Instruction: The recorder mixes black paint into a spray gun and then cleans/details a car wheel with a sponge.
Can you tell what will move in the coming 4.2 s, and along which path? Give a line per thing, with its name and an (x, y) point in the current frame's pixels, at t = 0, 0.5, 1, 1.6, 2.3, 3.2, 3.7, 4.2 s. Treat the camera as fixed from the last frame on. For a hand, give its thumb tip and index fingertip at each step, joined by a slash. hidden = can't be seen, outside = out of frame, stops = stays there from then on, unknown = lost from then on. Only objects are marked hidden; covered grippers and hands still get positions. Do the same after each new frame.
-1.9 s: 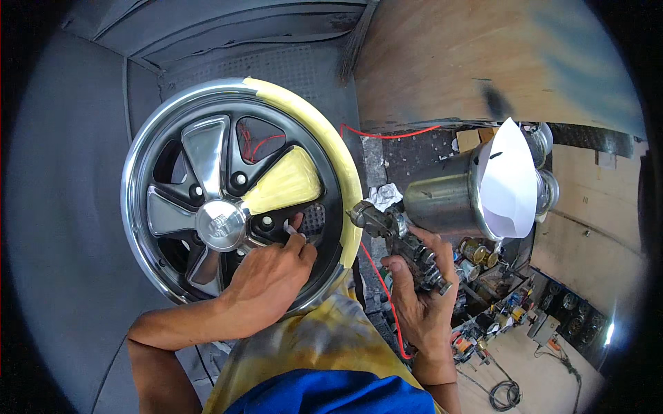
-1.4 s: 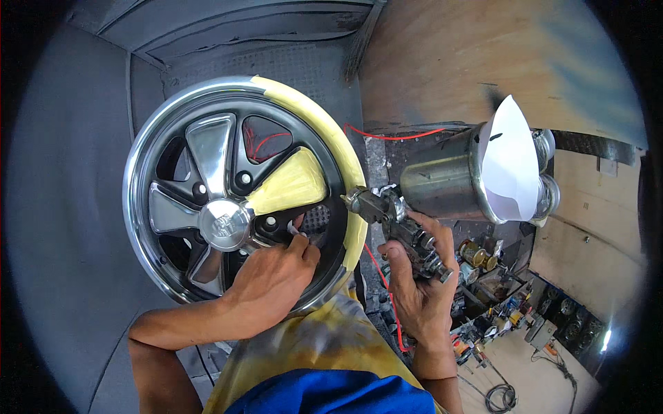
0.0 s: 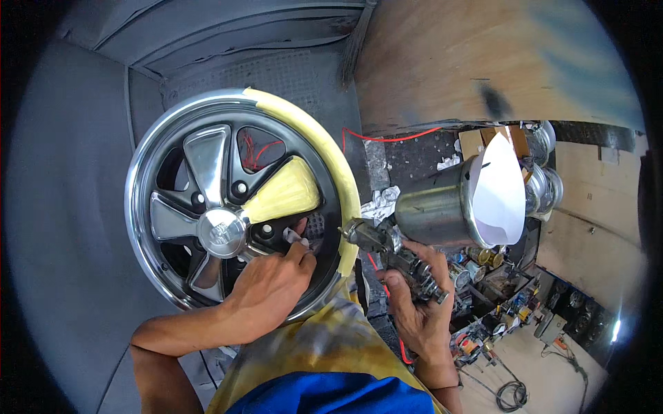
metal spray gun with cup: (420, 226) (453, 241) (442, 245) (390, 244) (381, 246) (395, 236) (394, 249) (386, 258)
white paper paint strainer: (498, 193) (516, 221) (496, 208) (448, 193) (441, 193) (460, 185) (461, 203) (451, 216)
five-spoke car wheel with yellow masking tape: (239, 207) (236, 210) (230, 201) (232, 193) (235, 191) stops
small grey sanding sponge: (294, 237) (290, 250) (282, 261) (273, 260) (275, 262) stops
left hand: (287, 283)/(297, 264) (289, 288)/(286, 281) (299, 285)/(296, 278) (297, 280)/(292, 280) (301, 287)/(296, 284) (305, 288)/(299, 288) stops
right hand: (384, 276)/(399, 247) (415, 285)/(427, 264) (427, 280)/(434, 261) (379, 295)/(382, 264) (369, 296)/(374, 266) (378, 284)/(385, 255) (375, 298)/(382, 268) (367, 303)/(376, 273)

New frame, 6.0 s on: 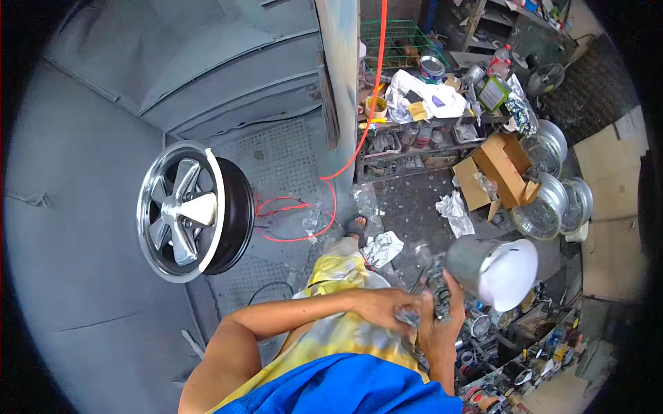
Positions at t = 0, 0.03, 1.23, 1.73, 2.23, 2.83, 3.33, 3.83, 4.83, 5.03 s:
metal spray gun with cup: (456, 271) (462, 267) (433, 161) (473, 248) (477, 326) (531, 305) (495, 329) (457, 327) (434, 330) (433, 332)
white paper paint strainer: (509, 274) (515, 268) (513, 134) (560, 319) (496, 344) (553, 306) (482, 345) (442, 338) (415, 342) (414, 344)
green and white can with gold top: hidden hidden (404, 335) (404, 335) (404, 335) (404, 335) (404, 335) (404, 335) (414, 361) (414, 361)
left hand: (408, 324)/(418, 310) (416, 328)/(427, 314) (405, 195)/(413, 192) (426, 264)/(433, 264) (443, 330)/(447, 332) (509, 318)/(502, 313) (496, 320)/(494, 316) (465, 314)/(465, 309) (446, 316)/(447, 313) (444, 319)/(446, 316)
right hand: (423, 296)/(441, 274) (430, 287)/(450, 265) (513, 176)/(526, 163) (533, 355)/(544, 358) (473, 413)/outside (451, 375)/(453, 376) (435, 331)/(431, 343) (409, 321)/(401, 338) (401, 352)/(417, 358) (402, 352)/(416, 356)

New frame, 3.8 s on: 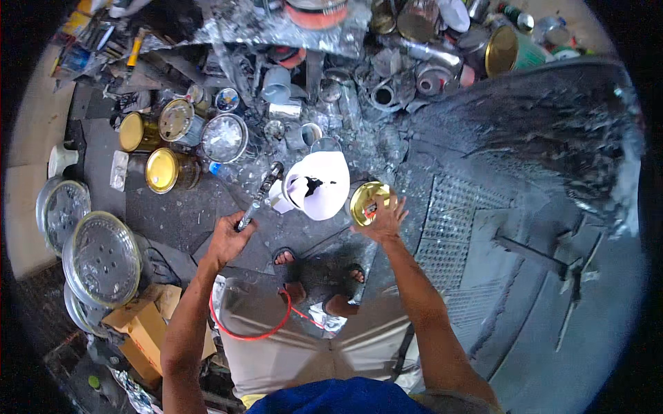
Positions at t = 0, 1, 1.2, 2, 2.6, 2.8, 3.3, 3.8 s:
metal spray gun with cup: (278, 191) (318, 185) (323, 188) (324, 189) (325, 190) (325, 185) (312, 170) (439, 161)
white paper paint strainer: (318, 184) (361, 187) (367, 191) (369, 190) (368, 189) (364, 187) (358, 175) (492, 162)
green and white can with gold top: (370, 204) (408, 205) (410, 206) (418, 216) (418, 220) (408, 214) (372, 202) (374, 200)
left hand: (255, 225)/(251, 228) (287, 205)/(280, 201) (293, 205)/(287, 201) (295, 207)/(293, 203) (296, 206)/(291, 208) (295, 207)/(289, 210) (292, 205)/(288, 207) (398, 188)/(399, 198)
right hand: (354, 231)/(376, 199) (418, 244)/(396, 203) (419, 246)/(396, 206) (417, 250)/(405, 210) (421, 257)/(408, 216) (419, 253)/(397, 212) (369, 218)/(377, 184) (408, 198)/(416, 177)

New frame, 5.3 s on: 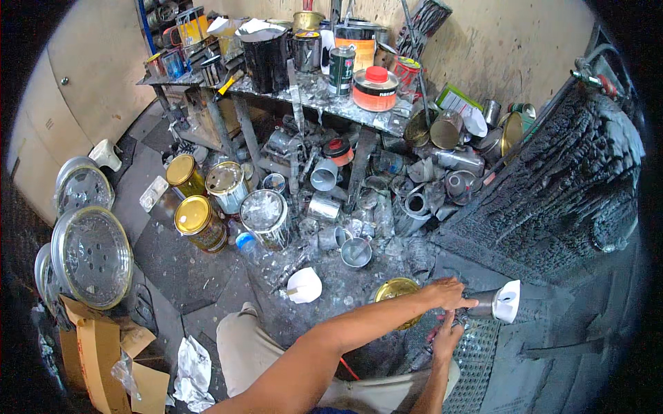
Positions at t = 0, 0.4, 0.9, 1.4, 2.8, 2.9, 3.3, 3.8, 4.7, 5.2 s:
metal spray gun with cup: (468, 307) (466, 305) (465, 292) (332, 292) (221, 193) (228, 197) (233, 180) (259, 182) (226, 141) (426, 198)
white paper paint strainer: (507, 301) (505, 298) (511, 286) (379, 253) (245, 149) (256, 153) (249, 12) (315, 16) (315, 62) hidden
left hand: (476, 306)/(453, 295) (474, 302)/(451, 294) (468, 313)/(434, 298) (334, 317)/(318, 299) (215, 204)/(219, 197) (222, 208)/(228, 203) (228, 185)/(241, 182) (233, 200)/(244, 195) (203, 155)/(221, 156) (391, 248)/(365, 217)
right hand: (452, 310)/(438, 320) (450, 309)/(437, 319) (436, 308)/(439, 305) (378, 346)/(388, 314) (258, 72)/(268, 60) (227, 80)/(248, 62) (250, 45)/(260, 37) (321, 43)/(321, 55) (320, 105)/(324, 87) (345, 174)/(397, 171)

